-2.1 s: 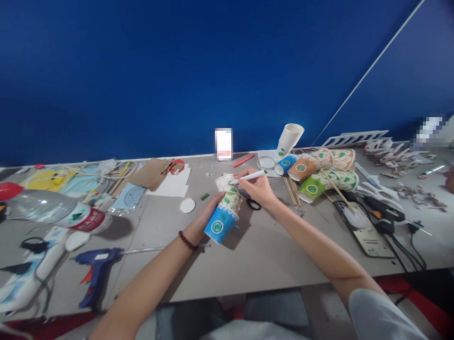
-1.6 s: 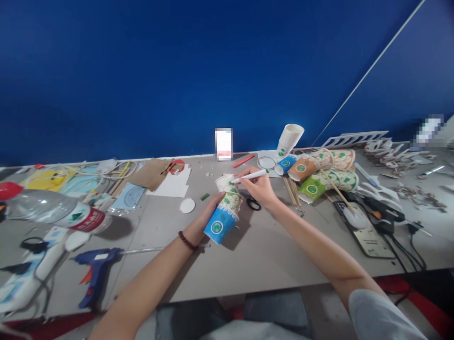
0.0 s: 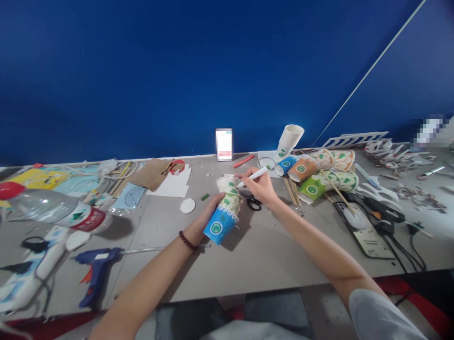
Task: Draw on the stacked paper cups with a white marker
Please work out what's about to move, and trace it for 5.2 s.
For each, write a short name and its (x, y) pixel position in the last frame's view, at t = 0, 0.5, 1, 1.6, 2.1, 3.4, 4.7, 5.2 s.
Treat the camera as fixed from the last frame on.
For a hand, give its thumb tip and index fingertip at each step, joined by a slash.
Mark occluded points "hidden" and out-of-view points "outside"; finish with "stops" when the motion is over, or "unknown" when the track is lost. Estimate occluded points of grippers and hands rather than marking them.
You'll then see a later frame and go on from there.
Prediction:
white marker: (254, 176) (256, 172) (253, 174) (252, 175) (252, 176) (256, 173) (257, 169) (135, 274)
right hand: (245, 181)/(246, 182) (246, 176)/(249, 177) (243, 178)/(244, 179) (242, 179)/(243, 179) (242, 179)/(243, 179) (246, 175)/(248, 178) (247, 170)/(245, 171) (133, 282)/(106, 274)

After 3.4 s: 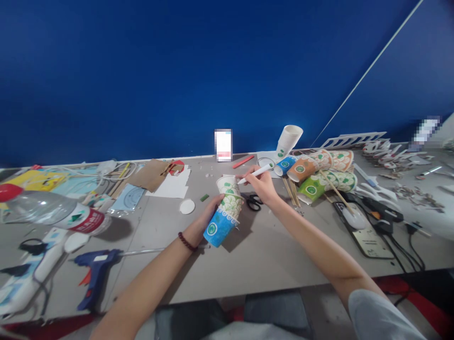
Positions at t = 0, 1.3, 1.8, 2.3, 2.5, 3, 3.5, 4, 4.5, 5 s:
white marker: (255, 174) (256, 169) (134, 276) (108, 294) (98, 300) (94, 299) (240, 183) (253, 167) (250, 172) (248, 172)
right hand: (245, 176)/(247, 179) (246, 171)/(244, 171) (132, 284)/(105, 276) unknown

